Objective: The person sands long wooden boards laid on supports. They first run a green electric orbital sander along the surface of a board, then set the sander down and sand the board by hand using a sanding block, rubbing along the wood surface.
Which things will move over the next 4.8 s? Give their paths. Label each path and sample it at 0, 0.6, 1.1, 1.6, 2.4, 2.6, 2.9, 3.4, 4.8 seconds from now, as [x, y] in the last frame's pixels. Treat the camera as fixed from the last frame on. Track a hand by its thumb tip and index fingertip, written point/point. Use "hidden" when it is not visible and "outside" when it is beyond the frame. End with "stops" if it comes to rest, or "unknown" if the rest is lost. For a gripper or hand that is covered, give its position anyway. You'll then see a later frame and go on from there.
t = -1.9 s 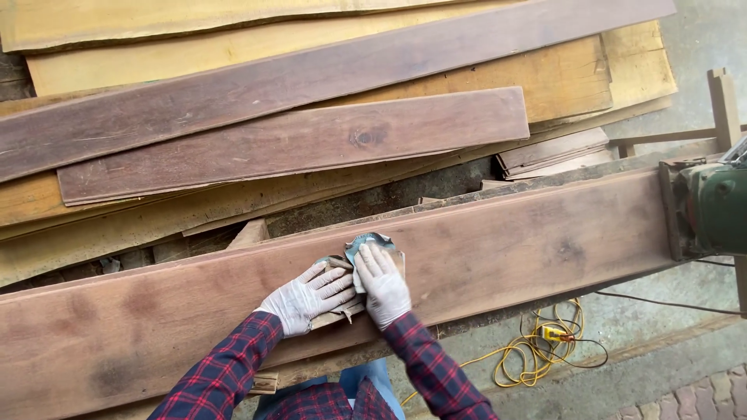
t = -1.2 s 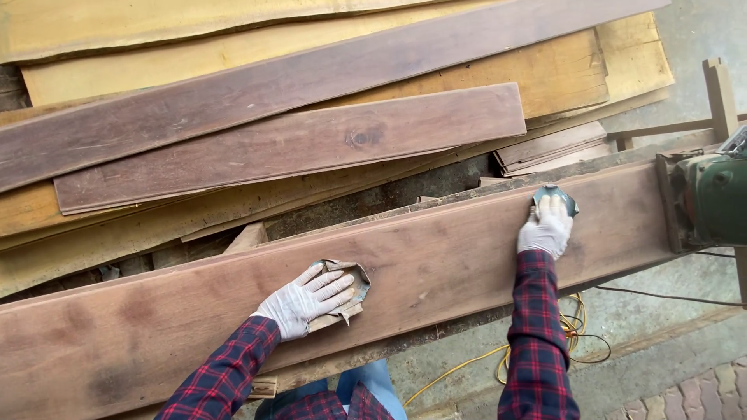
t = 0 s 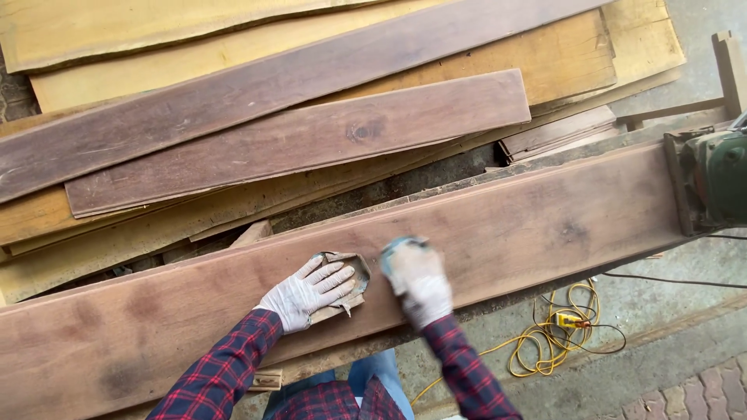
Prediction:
blue sanding pad: [404, 255] [487, 195] [521, 207] [494, 187] [607, 162] [500, 188] [535, 180] [487, 189] [319, 229]
folded beige sandpaper: [340, 283] [338, 282] [338, 280] [402, 263] [396, 270] [404, 265] [402, 265] [356, 281] [357, 280]
left hand: [336, 309]/[355, 282] [334, 305]/[353, 280] [323, 303]/[353, 278] [403, 288]/[414, 259] [395, 291]/[411, 263] [397, 290]/[417, 263] [403, 293]/[420, 268] [350, 304]/[376, 282] [341, 315]/[357, 287]
right hand: [417, 261]/[408, 246] [459, 217]/[459, 205] [489, 227]/[495, 203] [486, 203]/[478, 190] [580, 170]/[576, 162] [495, 210]/[485, 189] [519, 189]/[510, 183] [470, 201]/[461, 195] [327, 240]/[313, 233]

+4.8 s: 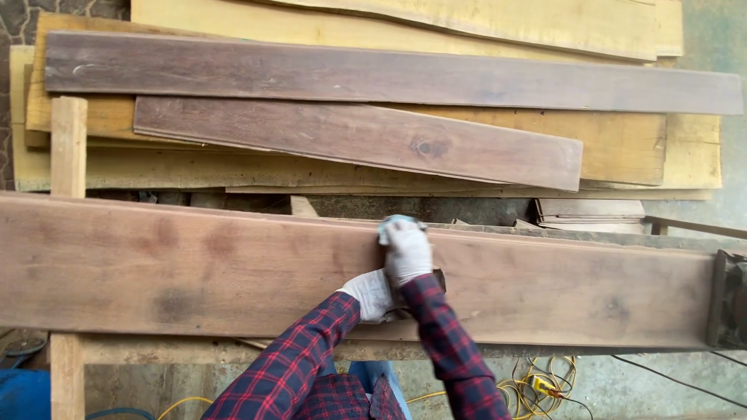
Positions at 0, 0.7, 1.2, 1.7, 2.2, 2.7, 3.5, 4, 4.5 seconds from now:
blue sanding pad: [400, 230] [511, 248] [558, 255] [539, 258] [460, 236] [460, 227] [377, 253] [409, 281] [427, 313]
folded beige sandpaper: [425, 289] [412, 293] [410, 292] [386, 279] [337, 279] [330, 272] [327, 267] [342, 261] [413, 242]
left hand: [401, 317]/[422, 295] [405, 316]/[425, 294] [405, 316]/[427, 296] [358, 296]/[403, 286] [332, 306]/[352, 279] [331, 299]/[346, 270] [325, 289]/[345, 263] [338, 284]/[358, 259] [402, 265]/[424, 245]
right hand: [404, 243]/[395, 232] [508, 271]/[501, 250] [550, 278]/[541, 255] [528, 280]/[527, 256] [455, 257]/[446, 240] [433, 253]/[428, 231] [378, 281]/[375, 251] [409, 296]/[404, 276] [425, 333]/[426, 306]

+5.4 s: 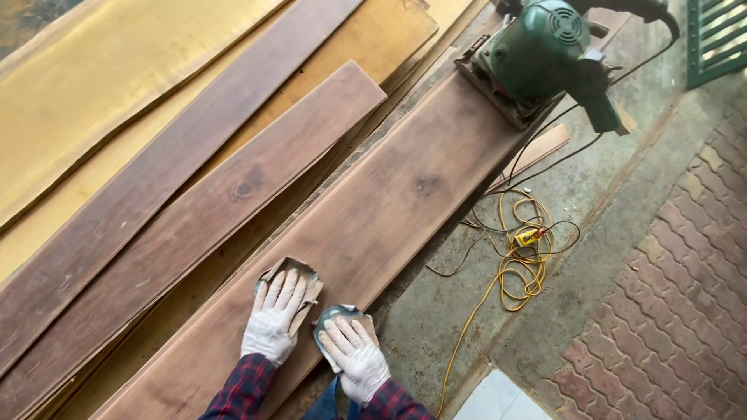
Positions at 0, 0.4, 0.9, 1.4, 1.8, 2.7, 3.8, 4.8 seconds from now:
blue sanding pad: [341, 324] [415, 250] [405, 259] [427, 233] [499, 164] [490, 185] [398, 258] [395, 200]
folded beige sandpaper: [293, 289] [287, 301] [283, 305] [352, 251] [348, 246] [347, 250] [352, 246] [361, 241]
left hand: [305, 311]/[302, 279] [298, 322]/[297, 290] [298, 321]/[298, 291] [363, 269]/[361, 239] [361, 268]/[358, 239] [359, 273]/[358, 242] [365, 270]/[361, 239] [376, 263]/[368, 234]
right hand: [342, 340]/[337, 311] [412, 274]/[405, 250] [446, 225]/[449, 205] [423, 253]/[426, 229] [435, 243]/[424, 224] [480, 205]/[477, 187] [408, 264]/[408, 246] [419, 206]/[397, 195]

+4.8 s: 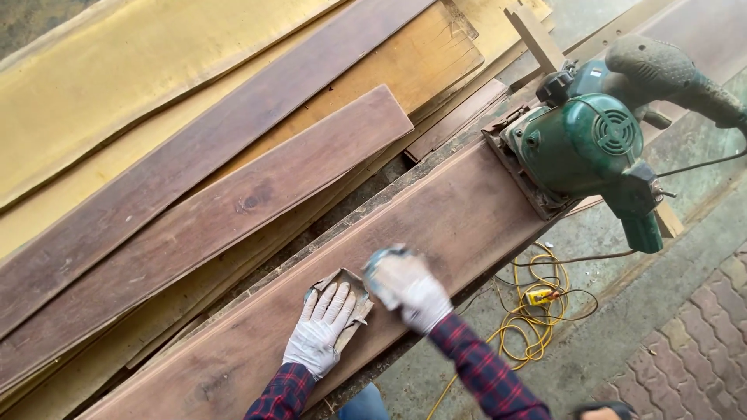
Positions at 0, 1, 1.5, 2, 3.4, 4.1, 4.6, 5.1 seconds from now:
blue sanding pad: [386, 265] [393, 243] [360, 250] [373, 236] [460, 212] [281, 349] [274, 325] [282, 308]
folded beige sandpaper: [342, 301] [341, 302] [344, 300] [345, 300] [343, 294] [164, 418] [155, 416] [151, 412]
left hand: [353, 329]/[351, 295] [354, 327]/[352, 294] [355, 326]/[352, 292] [357, 326]/[353, 292] [354, 321]/[351, 287] outside/[183, 407] outside/[165, 404] outside/[161, 399]
right hand: [410, 276]/[390, 260] [410, 259]/[390, 239] [380, 265]/[363, 243] [389, 245]/[374, 226] [448, 236]/[436, 219] [297, 368]/[280, 347] [293, 347]/[283, 317] [295, 331]/[282, 306]

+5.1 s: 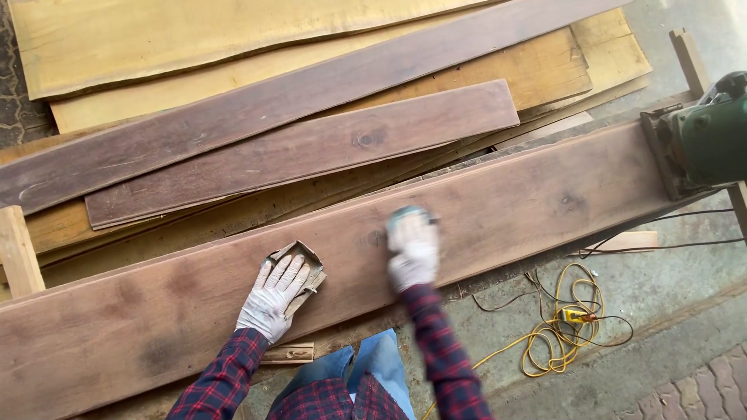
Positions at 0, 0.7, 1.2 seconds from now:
blue sanding pad: [411, 224] [347, 279] [352, 271]
right hand: [416, 247]/[411, 222] [372, 289]/[357, 264] [369, 292]/[362, 263]

